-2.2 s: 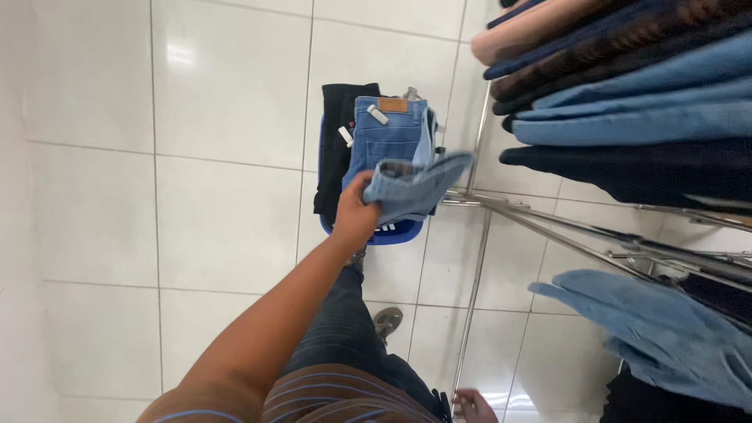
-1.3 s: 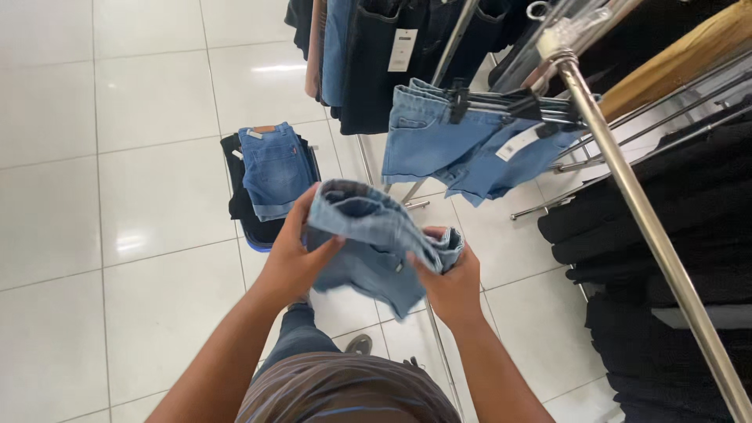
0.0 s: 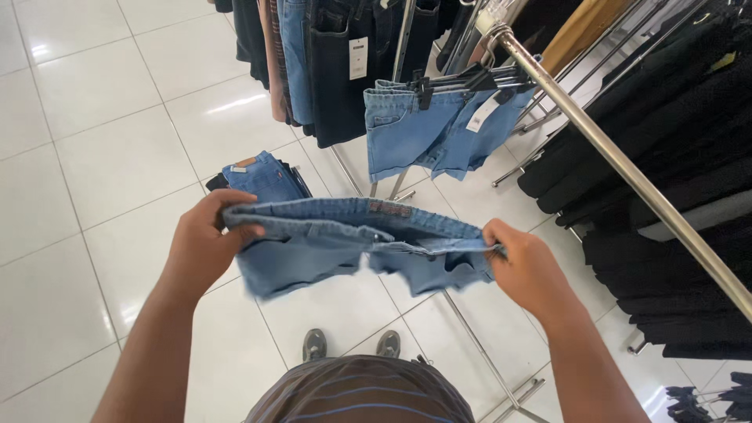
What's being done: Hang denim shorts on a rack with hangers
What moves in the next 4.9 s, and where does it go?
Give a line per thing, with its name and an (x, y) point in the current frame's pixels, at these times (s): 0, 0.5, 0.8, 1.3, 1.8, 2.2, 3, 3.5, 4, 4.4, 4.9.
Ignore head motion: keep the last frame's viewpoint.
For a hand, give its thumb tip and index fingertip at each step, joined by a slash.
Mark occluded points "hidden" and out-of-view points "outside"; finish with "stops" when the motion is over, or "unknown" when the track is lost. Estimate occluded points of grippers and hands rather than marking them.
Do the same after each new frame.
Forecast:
light blue denim shorts: (364, 244) (355, 282) (320, 281) (273, 183) (285, 230) (276, 176) (290, 159) (368, 274) (435, 240) (360, 222) (358, 194)
left hand: (263, 227)/(252, 195) (255, 271)/(268, 249) (212, 268)/(229, 256) (183, 248)/(200, 241) (153, 211)/(179, 195) (183, 246)/(205, 235) (187, 215)/(201, 203) (294, 214)/(299, 208) (359, 226)/(360, 221) (367, 219)/(368, 211) (354, 185)/(357, 184)
right hand: (482, 247)/(492, 250) (465, 269)/(467, 267) (423, 238)/(417, 244) (404, 210)/(370, 217) (385, 156)/(355, 153) (416, 199)/(385, 206) (431, 201)/(397, 196) (493, 249)/(489, 244) (545, 255)/(535, 244) (507, 184)/(494, 178) (430, 105)/(433, 78)

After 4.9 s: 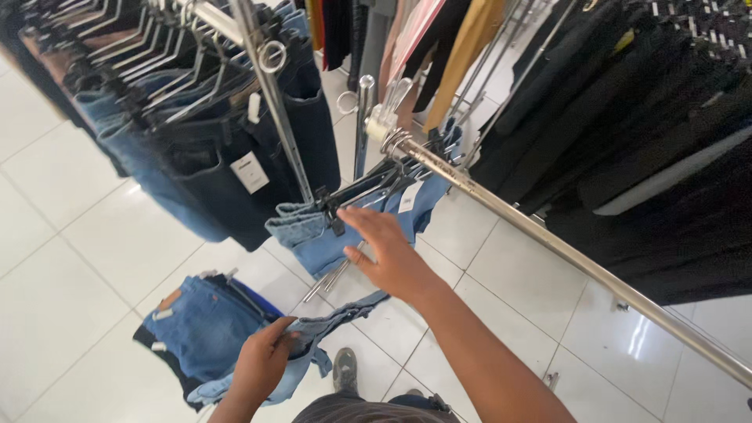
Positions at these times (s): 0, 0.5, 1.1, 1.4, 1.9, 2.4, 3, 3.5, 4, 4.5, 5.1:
light blue denim shorts: (303, 341) (305, 303) (315, 312) (348, 322) (418, 360) (471, 402) outside (529, 420) (546, 422) outside outside
black clip hanger with metal hook: (382, 188) (383, 196) (385, 280) (495, 344) (570, 386) (582, 407) (568, 408) (571, 412) (590, 413) (583, 410) outside
left hand: (295, 335)/(299, 326) (303, 299)/(309, 290) (315, 299)/(318, 289) (349, 301)/(347, 284) (405, 326)/(401, 323) (471, 383)/(460, 359) (510, 410)/(513, 389) (524, 399)/(525, 376) (546, 403)/(545, 379) (519, 397)/(518, 370) outside
right hand: (346, 249)/(338, 214) (359, 249)/(345, 221) (343, 347)/(347, 325) (479, 333)/(468, 323) (592, 379)/(556, 348) (590, 409)/(563, 373) (563, 404)/(549, 376) (573, 405)/(555, 374) (605, 412)/(582, 378) (559, 406)/(558, 355) outside/(518, 364)

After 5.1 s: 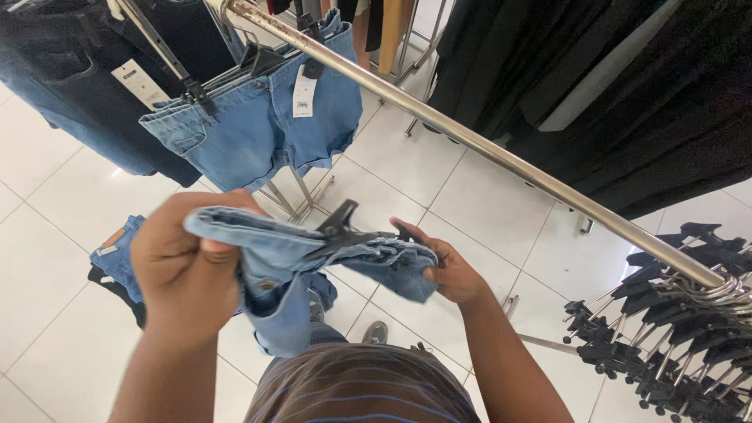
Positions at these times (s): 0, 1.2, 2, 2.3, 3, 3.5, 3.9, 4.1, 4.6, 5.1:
light blue denim shorts: (311, 264) (373, 283) (430, 288) (406, 247) (396, 260) (394, 258) (391, 258) (393, 260) (392, 264) (400, 276)
black clip hanger with metal hook: (370, 236) (357, 260) (340, 231) (334, 228) (330, 234) (336, 230) (348, 236) (345, 233) (356, 236) (341, 237)
left hand: (226, 237)/(249, 215) (356, 250)/(367, 248) (391, 253)/(376, 232) (391, 249)/(380, 228) (367, 269)/(354, 239) (352, 234)/(357, 197) (354, 227)/(367, 208) (359, 227)/(358, 208) (374, 226)/(366, 209) (366, 280)/(353, 201)
right hand: (424, 275)/(393, 228) (368, 283)/(375, 279) (422, 260)/(418, 245) (423, 228)/(424, 237) (393, 224)/(397, 235) (401, 234)/(402, 237) (400, 231)/(403, 235) (399, 236)/(404, 239) (393, 232)/(396, 233) (388, 227)/(401, 236)

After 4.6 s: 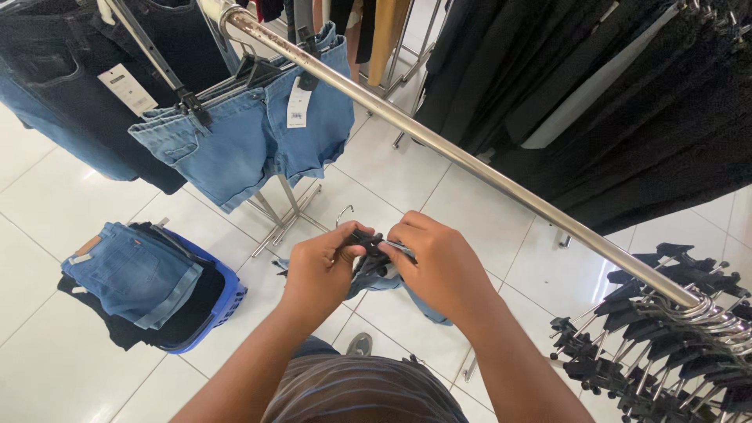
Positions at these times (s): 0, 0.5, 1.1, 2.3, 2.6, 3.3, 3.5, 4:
light blue denim shorts: (385, 280) (395, 293) (414, 267) (384, 263) (345, 254) (185, 323) (174, 335) (141, 342)
black clip hanger with metal hook: (350, 251) (336, 253) (382, 226) (388, 211) (375, 214) (233, 295) (214, 306) (186, 328)
left hand: (369, 242)/(360, 224) (361, 296)/(347, 216) (271, 265)/(276, 272) (218, 234)/(232, 219) (204, 213)/(207, 212) (202, 293)/(217, 280) (177, 303)/(190, 283) (137, 316)/(152, 298)
right hand: (388, 248)/(390, 249) (384, 243)/(396, 253) (504, 209)/(519, 216) (548, 210)/(551, 224) (505, 242)/(514, 241) (237, 307)/(238, 270) (215, 315)/(226, 279) (197, 317)/(230, 278)

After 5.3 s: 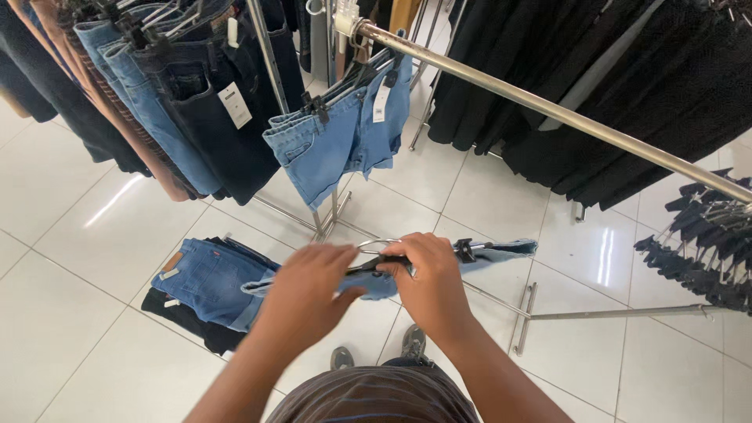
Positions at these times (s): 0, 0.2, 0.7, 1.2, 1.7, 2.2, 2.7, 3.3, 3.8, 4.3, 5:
light blue denim shorts: (374, 282) (387, 297) (414, 257) (493, 307) (512, 295) (507, 280) (504, 258) (481, 264) (420, 239) (367, 222) (382, 158)
black clip hanger with metal hook: (376, 262) (390, 263) (391, 236) (430, 244) (442, 239) (435, 231) (443, 230) (422, 223) (394, 214) (356, 204) (376, 142)
left hand: (363, 292)/(358, 251) (373, 276)/(372, 269) (385, 240)/(386, 235) (407, 258)/(399, 259) (482, 256)/(487, 218) (459, 242)/(472, 229) (422, 258)/(419, 255) (412, 233)/(398, 243) (384, 225)/(375, 224) (346, 212)/(338, 221) (369, 145)/(363, 156)
right hand: (378, 262)/(386, 255) (397, 260)/(398, 255) (490, 274)/(497, 272) (492, 256)/(488, 260) (496, 249)/(494, 251) (486, 241)/(486, 238) (505, 230)/(500, 228) (521, 221)/(517, 219) (534, 169)/(534, 158) (544, 120)/(582, 138) (544, 131)/(559, 152)

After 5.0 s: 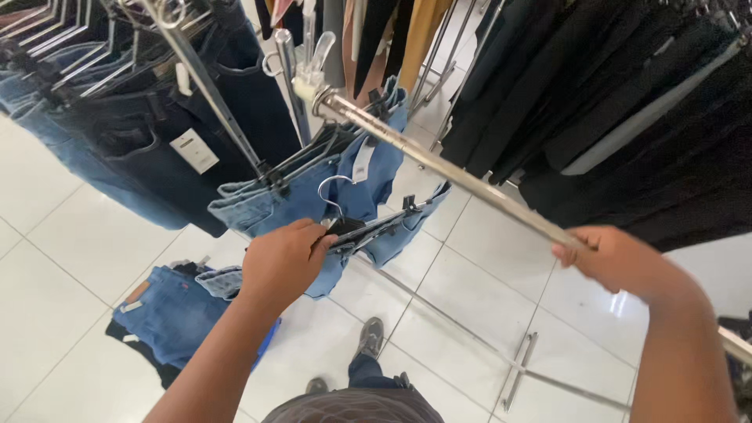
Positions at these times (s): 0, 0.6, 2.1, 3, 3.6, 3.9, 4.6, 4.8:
light blue denim shorts: (347, 249) (354, 207) (331, 212) (300, 251) (300, 265) (295, 253) (294, 275) (292, 277)
black clip hanger with metal hook: (343, 227) (359, 165) (346, 160) stops
left hand: (331, 236)/(326, 243) (354, 168)/(347, 188) (284, 238)/(275, 237) (254, 278)/(260, 273) (235, 296)/(242, 291) (221, 299)/(228, 295) (236, 312)/(245, 308) (242, 318)/(251, 334)
right hand: (551, 246)/(567, 272) (547, 255)/(592, 268) (694, 279)/(649, 290) (331, 250)/(324, 249) (347, 281)/(331, 288) (340, 290)/(346, 282) (338, 301)/(346, 293) (338, 294)/(350, 287)

